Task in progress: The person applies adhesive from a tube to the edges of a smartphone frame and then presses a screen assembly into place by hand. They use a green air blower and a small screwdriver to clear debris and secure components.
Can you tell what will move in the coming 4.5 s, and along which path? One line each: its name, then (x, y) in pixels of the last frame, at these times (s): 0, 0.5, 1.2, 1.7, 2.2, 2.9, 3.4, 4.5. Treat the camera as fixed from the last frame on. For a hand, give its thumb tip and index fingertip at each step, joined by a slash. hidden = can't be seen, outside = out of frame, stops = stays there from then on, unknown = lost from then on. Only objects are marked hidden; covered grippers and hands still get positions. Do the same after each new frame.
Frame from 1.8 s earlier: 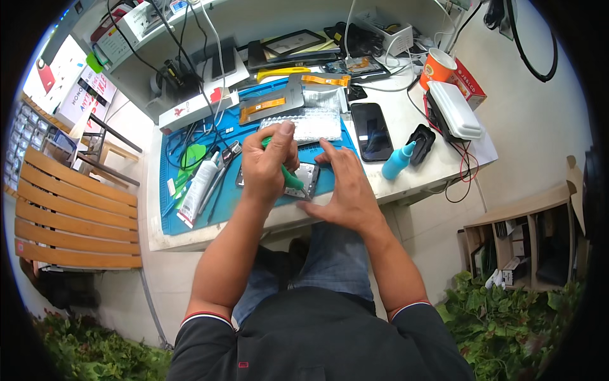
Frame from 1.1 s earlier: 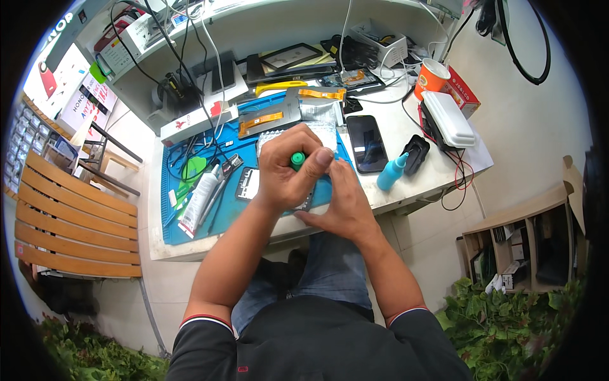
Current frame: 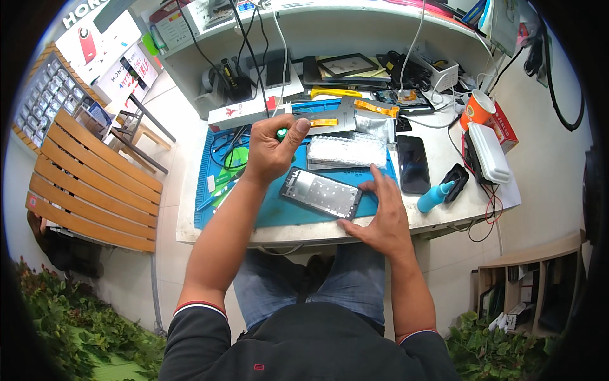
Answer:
green rubber air blower: (283, 137) (288, 138) (282, 135) (283, 138) (278, 146) (291, 155) (292, 135) (269, 150)
left hand: (310, 121)/(298, 144) (313, 126)/(302, 144) (306, 128)/(299, 139) (304, 137)/(293, 144) (302, 145)/(293, 151) (316, 159)/(304, 161) (314, 141)/(303, 145) (292, 147)/(287, 148)

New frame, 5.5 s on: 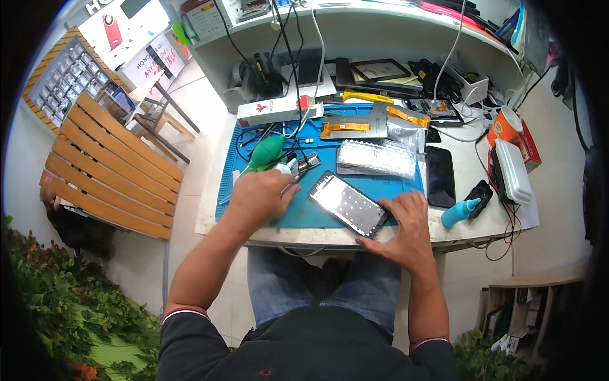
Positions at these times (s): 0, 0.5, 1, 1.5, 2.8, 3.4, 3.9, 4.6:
smartphone frame with silver plate: (348, 204) (351, 214) (350, 214) (327, 221) (344, 223) stops
slim silver precision knife: (287, 188) (291, 192) (295, 197) (298, 202) hidden hidden hidden hidden
left hand: (296, 187)/(290, 185) (292, 186)/(283, 187) (291, 188)/(283, 186) (300, 204)/(300, 199) (349, 209)/(347, 204) stops
right hand: (365, 237)/(384, 203) (350, 253)/(383, 224) (353, 246)/(374, 220) (346, 235)/(333, 238) (335, 227)/(308, 234) stops

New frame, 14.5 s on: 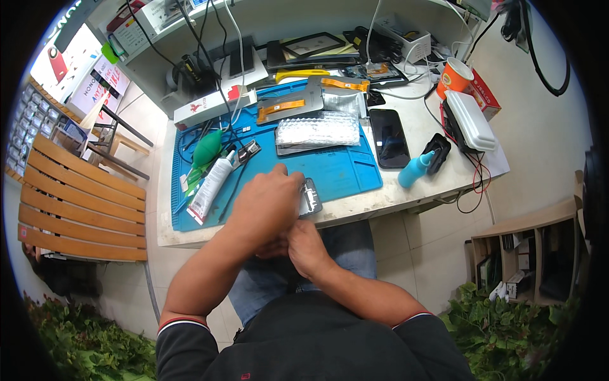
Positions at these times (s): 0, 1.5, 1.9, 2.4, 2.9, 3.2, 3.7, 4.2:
green rubber air blower: (207, 149) (185, 123) (300, 139) (311, 155) (307, 152) (303, 146) (296, 143) (298, 163)
smartphone frame with silver plate: (304, 201) (281, 212) (282, 212) (285, 210) (285, 210) (284, 208) (285, 209) (293, 212)
left hand: (296, 190)/(294, 186) (175, 125)/(186, 93) (295, 113)/(309, 117) (327, 142)/(322, 150) (325, 148)/(313, 153) (322, 143)/(310, 146) (314, 141)/(304, 145) (293, 127)/(291, 141)
right hand: (284, 210)/(264, 233) (288, 219)/(276, 241) (284, 217)/(273, 239) (283, 216)/(271, 239) (283, 218)/(273, 240) stops

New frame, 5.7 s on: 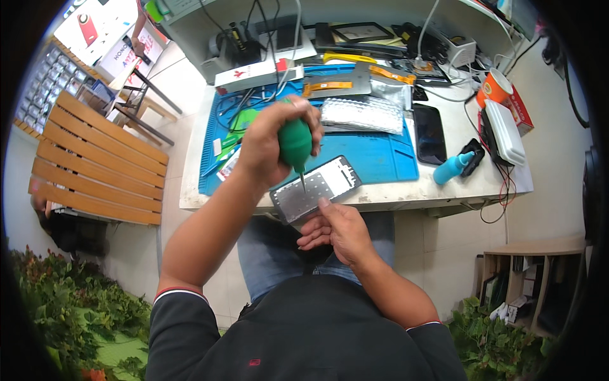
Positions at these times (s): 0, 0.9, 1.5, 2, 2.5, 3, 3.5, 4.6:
green rubber air blower: (295, 142) (249, 156) (230, 152) (234, 115) (240, 125) stops
smartphone frame with silver plate: (316, 190) (316, 189) (317, 189) (337, 171) (338, 172) (333, 258) (333, 223) (324, 215)
slim silver precision knife: (283, 161) (283, 161) (283, 161) (283, 161) (283, 161) (283, 161) (302, 152) (330, 173)
left hand: (302, 102)/(305, 120) (254, 128)/(250, 140) (236, 127)/(235, 133) (248, 116)/(238, 104) (309, 213)/(321, 148) (301, 247)/(354, 223) (297, 159)/(302, 147) (324, 177)/(326, 174)
right hand: (325, 196)/(307, 218) (320, 200)/(310, 219) (319, 200)/(309, 218) (334, 189)/(322, 204) (326, 196)/(318, 206) (367, 212)/(309, 230) (361, 196)/(311, 201) (351, 196)/(309, 197)

